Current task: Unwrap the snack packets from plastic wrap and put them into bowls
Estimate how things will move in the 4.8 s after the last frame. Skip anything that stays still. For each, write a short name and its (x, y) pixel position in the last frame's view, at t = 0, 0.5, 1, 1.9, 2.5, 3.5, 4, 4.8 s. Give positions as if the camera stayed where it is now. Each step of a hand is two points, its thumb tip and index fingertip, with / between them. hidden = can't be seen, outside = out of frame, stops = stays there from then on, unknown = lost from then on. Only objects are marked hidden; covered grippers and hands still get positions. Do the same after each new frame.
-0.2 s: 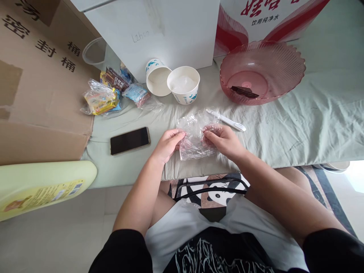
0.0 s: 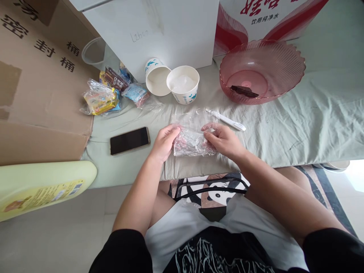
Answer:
clear plastic wrap: (192, 141) (199, 137) (194, 137) (196, 145) (195, 141) (200, 133) (199, 126) (206, 131)
left hand: (186, 130)/(184, 130) (180, 134)/(177, 133) (179, 134)/(175, 128) (183, 137)/(185, 127) (196, 140)/(195, 131) (198, 132)/(192, 127) (201, 125)/(196, 124) (206, 127)/(199, 130)
right hand: (200, 133)/(202, 131) (207, 127)/(209, 126) (211, 125)/(206, 137) (197, 151)/(201, 152) (198, 144)/(194, 142) (200, 136)/(209, 135) (210, 130)/(209, 123) (212, 125)/(213, 117)

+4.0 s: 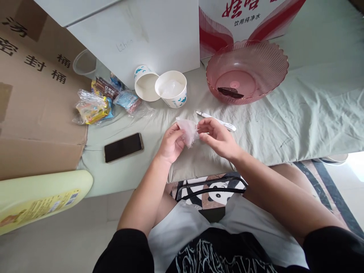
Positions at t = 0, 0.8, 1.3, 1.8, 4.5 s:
clear plastic wrap: (187, 130) (196, 135) (196, 134) (167, 113) (171, 90)
clear plastic wrap: (130, 104) (130, 104) (130, 104) (130, 104) (122, 123)
blue and orange snack packets: (127, 101) (127, 101) (127, 101) (127, 101) (116, 113)
left hand: (189, 129)/(186, 129) (194, 131)/(189, 134) (196, 135)/(190, 134) (167, 117)/(160, 120) (120, 114)/(116, 117)
right hand: (197, 134)/(198, 127) (200, 128)/(202, 120) (197, 126)/(202, 130) (201, 120)/(204, 128) (192, 135)/(195, 140)

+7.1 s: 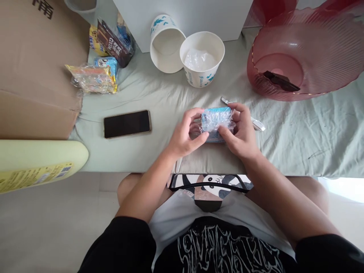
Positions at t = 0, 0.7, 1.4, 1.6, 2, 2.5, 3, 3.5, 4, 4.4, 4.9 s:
clear plastic wrap: (217, 123) (211, 126) (212, 126) (210, 126) (211, 126) (215, 125) (199, 110) (212, 129) (212, 133) (209, 133) (215, 114)
blue and orange snack packets: (217, 122) (212, 126) (212, 126) (211, 126) (211, 126) (215, 125) (198, 110) (212, 129) (212, 133) (209, 132) (215, 116)
white utility knife: (245, 114) (245, 114) (245, 114) (245, 114) (245, 114) (245, 114) (239, 112) (230, 126) (237, 115) (227, 117) (241, 111)
left hand: (208, 135)/(203, 110) (139, 136)/(133, 113) (138, 137)/(131, 113) (139, 137)/(131, 113) (155, 137)/(139, 109) (216, 134)/(206, 112) (194, 110)/(192, 102) (222, 124)/(203, 118) (221, 133)/(206, 121) (216, 135)/(207, 119) (213, 122)/(201, 100)
right hand: (216, 127)/(224, 106) (210, 129)/(219, 111) (211, 130)/(218, 110) (211, 130)/(219, 110) (211, 129)/(218, 110) (218, 131)/(224, 109) (241, 118)/(241, 114) (214, 140)/(227, 130) (217, 135)/(224, 118) (212, 132)/(216, 127) (217, 124)/(224, 124)

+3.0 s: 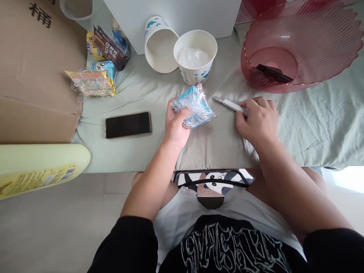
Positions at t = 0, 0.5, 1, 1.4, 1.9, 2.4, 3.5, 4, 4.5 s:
clear plastic wrap: (194, 107) (208, 124) (208, 129) (205, 129) (210, 110) (192, 106) (199, 105) (184, 97) (203, 113)
blue and orange snack packets: (193, 108) (208, 125) (208, 129) (205, 129) (210, 112) (190, 106) (198, 105) (184, 97) (202, 113)
white utility knife: (235, 107) (224, 121) (231, 109) (222, 112) (234, 105) (224, 108) (208, 112) (229, 111) (238, 107)
left hand: (189, 107)/(187, 100) (217, 119)/(199, 115) (216, 128)/(202, 118) (211, 130)/(203, 115) (207, 118)/(196, 98) (194, 106)/(181, 95) (205, 117)/(188, 92) (185, 107)/(167, 88) (200, 116)/(184, 116)
right hand: (237, 113)/(237, 109) (210, 135)/(223, 125) (213, 130)/(219, 114) (208, 128)/(213, 123) (212, 120)/(220, 120) (222, 113)/(215, 114) (213, 122)/(208, 117) (230, 118)/(227, 111) (240, 113)/(237, 105)

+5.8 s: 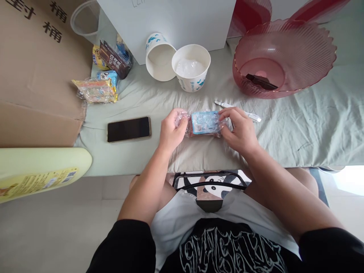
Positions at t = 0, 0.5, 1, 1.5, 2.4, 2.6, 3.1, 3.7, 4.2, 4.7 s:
clear plastic wrap: (203, 123) (201, 118) (201, 119) (205, 120) (198, 139) (199, 140) (197, 141) (196, 145) (202, 138) (204, 137)
blue and orange snack packets: (205, 123) (203, 118) (202, 118) (204, 118) (204, 118) (204, 118) (204, 119) (209, 124) (240, 104) (298, 66)
left hand: (185, 117)/(186, 116) (170, 109)/(164, 102) (176, 107)/(170, 101) (183, 115)/(172, 98) (183, 148)/(186, 152) (187, 138)/(188, 137) (178, 125)/(175, 107) (191, 116)/(188, 121) (180, 109)/(176, 115) (181, 112)/(178, 115)
right hand: (222, 124)/(219, 123) (244, 116)/(238, 115) (227, 116)/(224, 117) (234, 125)/(228, 128) (215, 134)/(216, 140) (226, 123)/(224, 130) (220, 126)/(214, 123) (205, 136)/(203, 115) (237, 106)/(237, 89) (294, 78)/(297, 66)

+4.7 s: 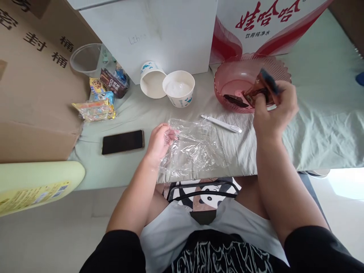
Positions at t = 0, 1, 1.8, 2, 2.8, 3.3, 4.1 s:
clear plastic wrap: (192, 149) (184, 151) (188, 144) (188, 145) (188, 140) (188, 142) (196, 146)
blue and orange snack packets: (263, 89) (245, 93) stops
left hand: (171, 127)/(169, 129) (174, 123)/(174, 126) (162, 126)/(163, 130) (163, 126)/(163, 129) (153, 124)/(148, 118) (171, 135)/(173, 131) (173, 137)/(176, 131)
right hand: (261, 98)/(262, 90) (193, 146)/(185, 142) (206, 127)/(203, 121) (211, 125)/(205, 120) (219, 124)/(212, 114) (206, 131)/(200, 127) (184, 176)/(183, 178)

